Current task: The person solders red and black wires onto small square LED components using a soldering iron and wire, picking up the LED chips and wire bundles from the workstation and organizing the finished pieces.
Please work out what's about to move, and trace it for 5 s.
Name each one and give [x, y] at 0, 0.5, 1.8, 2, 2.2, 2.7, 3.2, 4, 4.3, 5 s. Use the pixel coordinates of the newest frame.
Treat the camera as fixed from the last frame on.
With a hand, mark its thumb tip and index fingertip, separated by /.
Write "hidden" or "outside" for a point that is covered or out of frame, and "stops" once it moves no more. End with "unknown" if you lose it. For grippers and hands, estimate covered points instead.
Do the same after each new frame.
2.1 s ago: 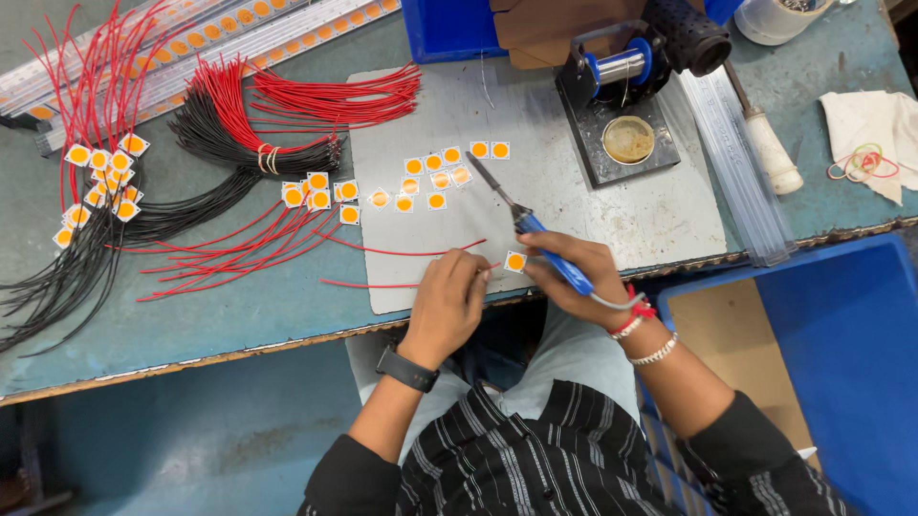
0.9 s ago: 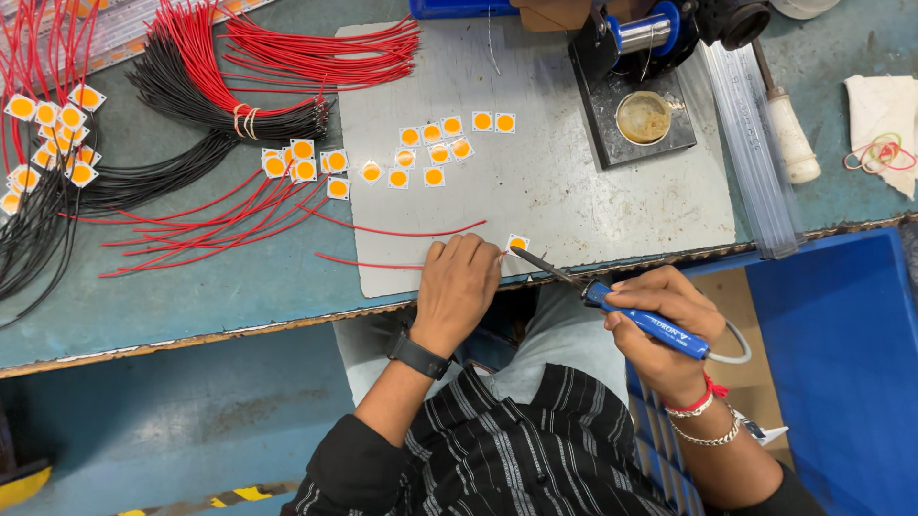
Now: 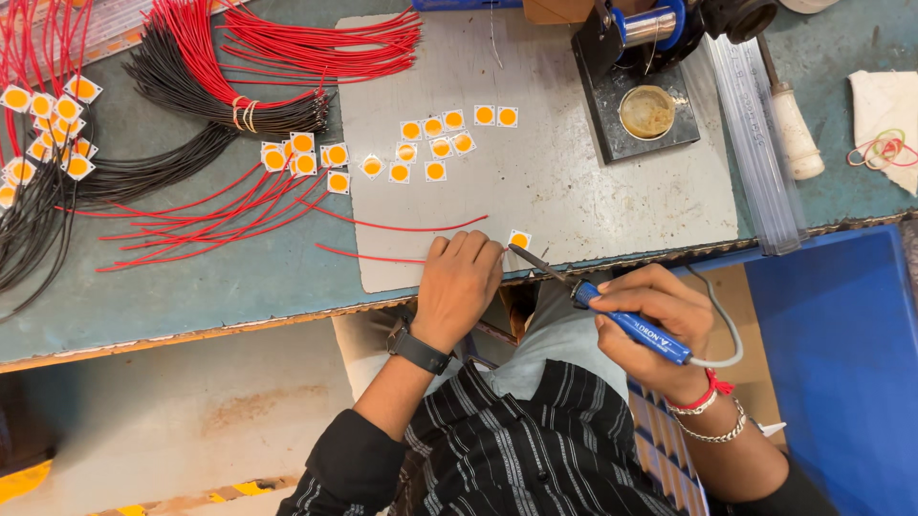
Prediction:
blue soldering iron: [597, 300] [601, 301] [612, 300] [621, 297] [636, 293] [654, 262] [518, 145] [347, 166] [367, 174] [515, 200]
square white and orange LED chip: [372, 166] [372, 166] [372, 166] [372, 166] [372, 166] [372, 166] [372, 166] hidden hidden [502, 259]
thin red wire: [394, 228] [394, 228] [394, 228] [394, 228] [394, 228] [394, 228] [394, 236] [357, 287] [353, 291] [386, 277]
left hand: [498, 257]/[496, 253] [496, 259]/[496, 254] [496, 256]/[493, 254] [497, 256]/[493, 253] [498, 252]/[494, 248] [366, 204]/[349, 179] [472, 234]/[470, 227] [432, 302]/[435, 296] [416, 299]/[419, 298] [460, 282]/[462, 274]
right hand: [604, 315]/[600, 298] [608, 317]/[605, 297] [618, 316]/[618, 297] [627, 314]/[628, 294] [637, 306]/[646, 289] [642, 279]/[668, 266] [520, 190]/[515, 162] [379, 210]/[338, 182] [404, 219]/[362, 195] [515, 260]/[507, 221]

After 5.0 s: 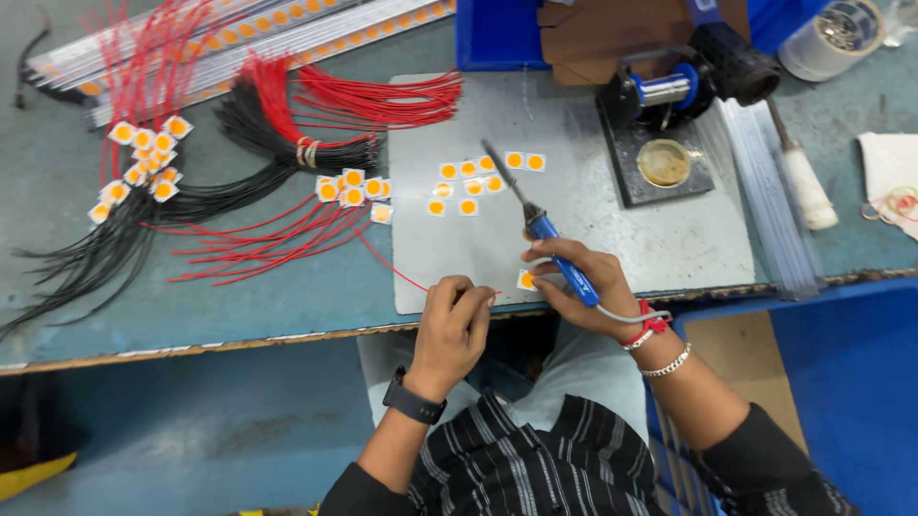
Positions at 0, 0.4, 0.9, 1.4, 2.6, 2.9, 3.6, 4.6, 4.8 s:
blue soldering iron: [542, 226] [541, 233] [690, 303] [639, 326] [591, 329] [606, 330] [599, 328] [627, 326] [638, 328]
thin red wire: [422, 288] [434, 287] [443, 281] [437, 276] [437, 275] [442, 275] stops
left hand: [488, 301]/[490, 293] [501, 302]/[502, 291] [519, 296]/[517, 284] [515, 292]/[513, 281] [513, 292]/[514, 282] [516, 292]/[514, 282] stops
right hand: [540, 282]/[535, 244] [530, 291]/[531, 248] [719, 338]/[711, 298] [648, 336]/[649, 320] [595, 347]/[593, 328] [609, 342]/[610, 322] [602, 341]/[603, 324] [633, 341]/[636, 324] [641, 341]/[646, 322]

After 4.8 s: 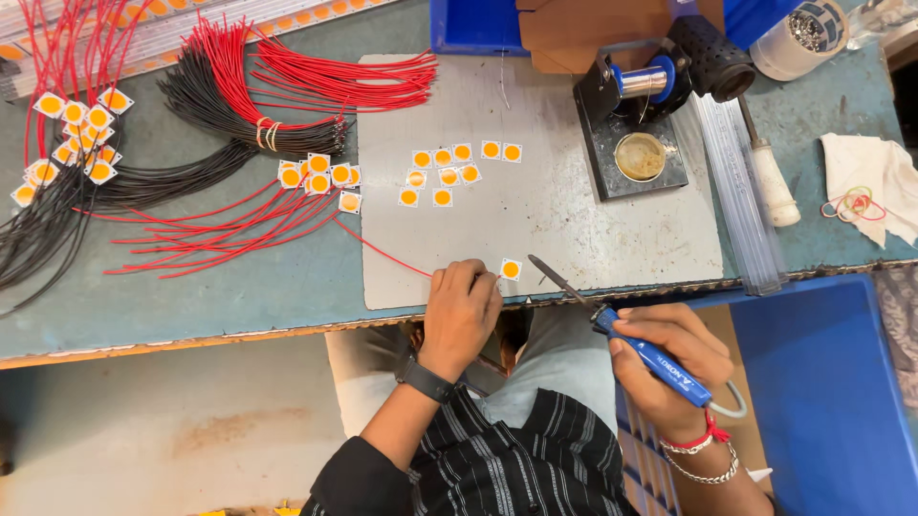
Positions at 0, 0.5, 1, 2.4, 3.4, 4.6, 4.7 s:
blue soldering iron: [614, 325] [639, 312] [657, 300] [646, 253] [453, 225] [584, 328] [574, 328]
square white and orange LED chip: [511, 269] [465, 258] [309, 196] hidden hidden hidden hidden
square white and orange LED chip: [409, 196] [409, 196] [409, 196] [409, 196] [431, 274] [471, 276] [471, 276]
thin red wire: [416, 269] [339, 287] hidden hidden hidden hidden hidden
thin red wire: hidden hidden hidden [131, 156] [322, 308] [367, 295] [366, 295]
left hand: [494, 290]/[494, 278] [433, 293]/[432, 281] [312, 215]/[299, 192] [153, 170]/[144, 150] [409, 302]/[409, 296] [455, 286]/[452, 282] [454, 286]/[453, 281]
right hand: [616, 338]/[622, 319] [642, 324]/[651, 312] [647, 314]/[676, 307] [628, 290]/[640, 275] [443, 285]/[441, 244] [587, 341]/[597, 325] [578, 342]/[584, 327]

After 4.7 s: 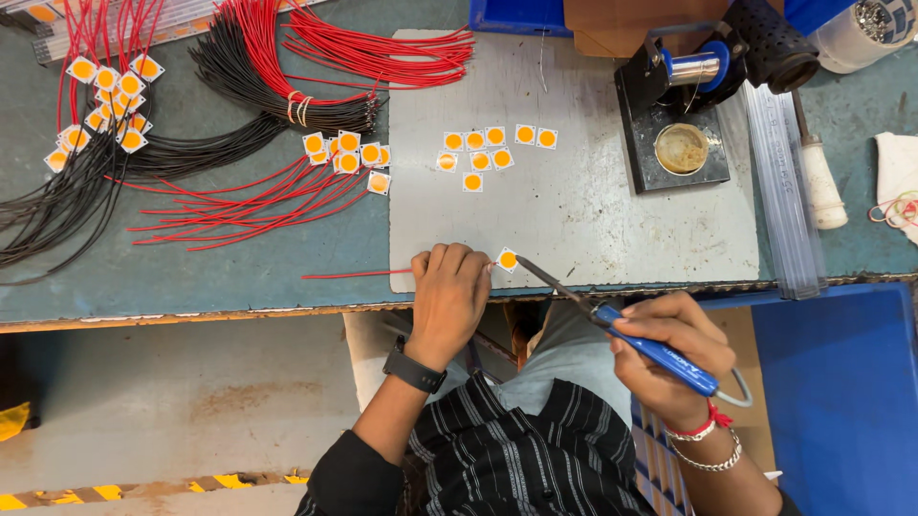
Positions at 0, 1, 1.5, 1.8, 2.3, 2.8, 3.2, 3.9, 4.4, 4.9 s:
blue soldering iron: [612, 320] [571, 317] [578, 318] [577, 321] [565, 317] [568, 316] [562, 313] [598, 311] [632, 308] [661, 302]
square white and orange LED chip: [506, 259] [506, 259] [506, 259] [506, 259] [506, 259] [506, 259] [506, 259] [506, 259] [446, 211] [342, 159]
thin red wire: [399, 271] [399, 271] [400, 272] [401, 272] [400, 270] [399, 271] [399, 268] [400, 266] [340, 255] hidden
left hand: [488, 267]/[487, 262] [489, 268]/[486, 263] [490, 268]/[488, 265] [491, 269]/[488, 264] [488, 271]/[489, 262] [487, 272]/[488, 263] [486, 272]/[488, 261] [489, 270]/[490, 261] [420, 232]/[417, 223] [352, 160]/[343, 138]
right hand: [616, 334]/[623, 319] [580, 340]/[571, 324] [585, 337]/[580, 322] [583, 340]/[577, 324] [574, 343]/[564, 324] [576, 338]/[567, 321] [571, 333]/[561, 316] [603, 328]/[599, 309] [640, 325]/[644, 305] [655, 321]/[670, 308]

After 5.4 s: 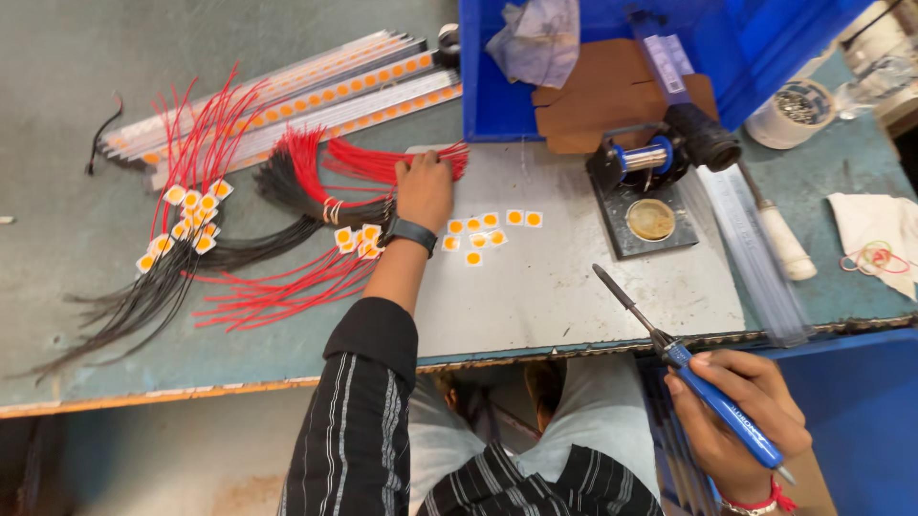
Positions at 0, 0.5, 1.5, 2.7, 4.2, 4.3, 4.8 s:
blue soldering iron: [681, 358] [690, 360] [458, 234] [555, 293] [586, 352] [583, 353] [572, 353]
square white and orange LED chip: [473, 258] [473, 258] [463, 259] [505, 314] stops
thin red wire: hidden hidden [374, 322] [387, 319] [395, 322] stops
thin red wire: hidden hidden [370, 325] [386, 311] [404, 302] stops
left hand: [441, 176]/[443, 174] [438, 172]/[444, 166] [445, 328]/[448, 320] [484, 332]/[483, 321] [487, 328]/[491, 319] stops
right hand: [675, 373]/[698, 356] [685, 377]/[710, 360] [469, 272]/[456, 241] [554, 331]/[554, 295] [593, 369]/[596, 350] [590, 366]/[592, 350] [580, 367]/[578, 350]

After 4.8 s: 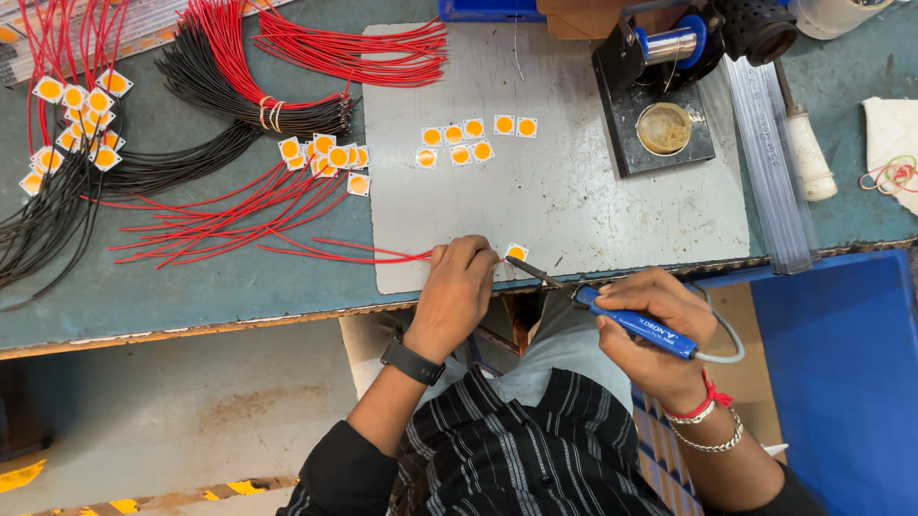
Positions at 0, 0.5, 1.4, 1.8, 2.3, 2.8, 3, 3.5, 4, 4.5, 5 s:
blue soldering iron: [595, 301] [579, 305] [625, 301] [654, 287] [635, 235] [515, 144] [465, 143] [521, 213] [583, 250] [627, 303] [579, 309]
square white and orange LED chip: [516, 254] [516, 254] [516, 257] [334, 145] hidden hidden hidden hidden hidden hidden hidden
square white and orange LED chip: [482, 151] [482, 151] [482, 151] [482, 151] [482, 151] [482, 151] [488, 177] [505, 248] [503, 255] stops
thin red wire: [402, 254] [400, 256] [387, 260] [387, 260] [354, 263] [360, 267] [356, 270] [375, 288] [388, 276] [399, 274] [398, 275]
left hand: [491, 268]/[496, 258] [489, 271]/[495, 257] [492, 274]/[497, 259] [314, 183]/[303, 156] [439, 251]/[436, 245] [432, 254]/[434, 245] [428, 265]/[432, 246] [458, 267]/[462, 260] [483, 271]/[481, 262] stops
right hand: [603, 317]/[603, 298] [584, 327]/[579, 309] [630, 320]/[636, 300] [655, 302]/[669, 294] [626, 261]/[649, 234] [513, 180]/[504, 166] [476, 185]/[458, 163] [512, 263]/[507, 238] [578, 289]/[590, 239] [634, 313]/[633, 300] [582, 324]/[580, 305]

